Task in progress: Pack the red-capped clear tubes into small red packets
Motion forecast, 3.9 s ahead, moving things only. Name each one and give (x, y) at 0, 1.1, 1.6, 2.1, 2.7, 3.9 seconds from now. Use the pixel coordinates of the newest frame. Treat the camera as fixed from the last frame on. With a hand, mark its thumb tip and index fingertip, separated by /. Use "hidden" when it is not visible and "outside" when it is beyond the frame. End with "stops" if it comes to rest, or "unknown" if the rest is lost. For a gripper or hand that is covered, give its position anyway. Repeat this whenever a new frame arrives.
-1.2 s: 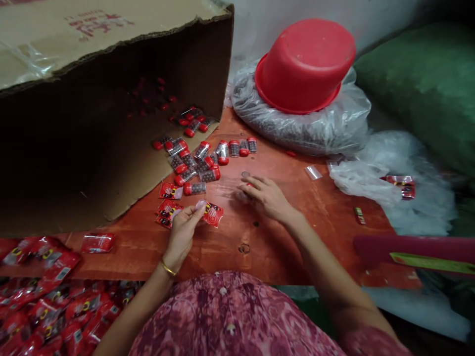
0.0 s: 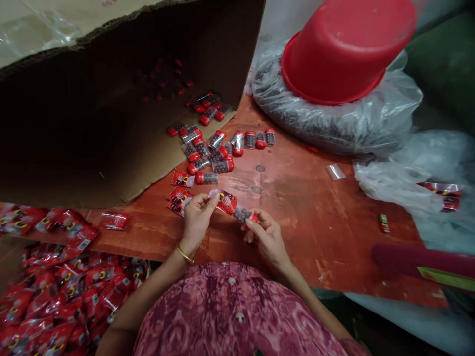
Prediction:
small red printed packet: (226, 203) (220, 195) (142, 209) (59, 223) hidden hidden
red-capped clear tube: (245, 216) (226, 200) hidden hidden hidden hidden
bunch of red-capped clear tubes: (217, 154) (217, 154) (217, 154) (212, 158) (210, 159) (219, 175)
small cluster of red-capped clear tubes: (210, 107) (210, 107) (210, 107) (210, 107) (199, 108) (212, 154)
left hand: (218, 195)/(216, 202) (232, 200)/(228, 200) unknown
right hand: (246, 220)/(246, 215) (227, 212)/(227, 200) (260, 129)/(267, 127) (232, 155)/(236, 142) (183, 101)/(195, 92) (188, 121)/(183, 112)

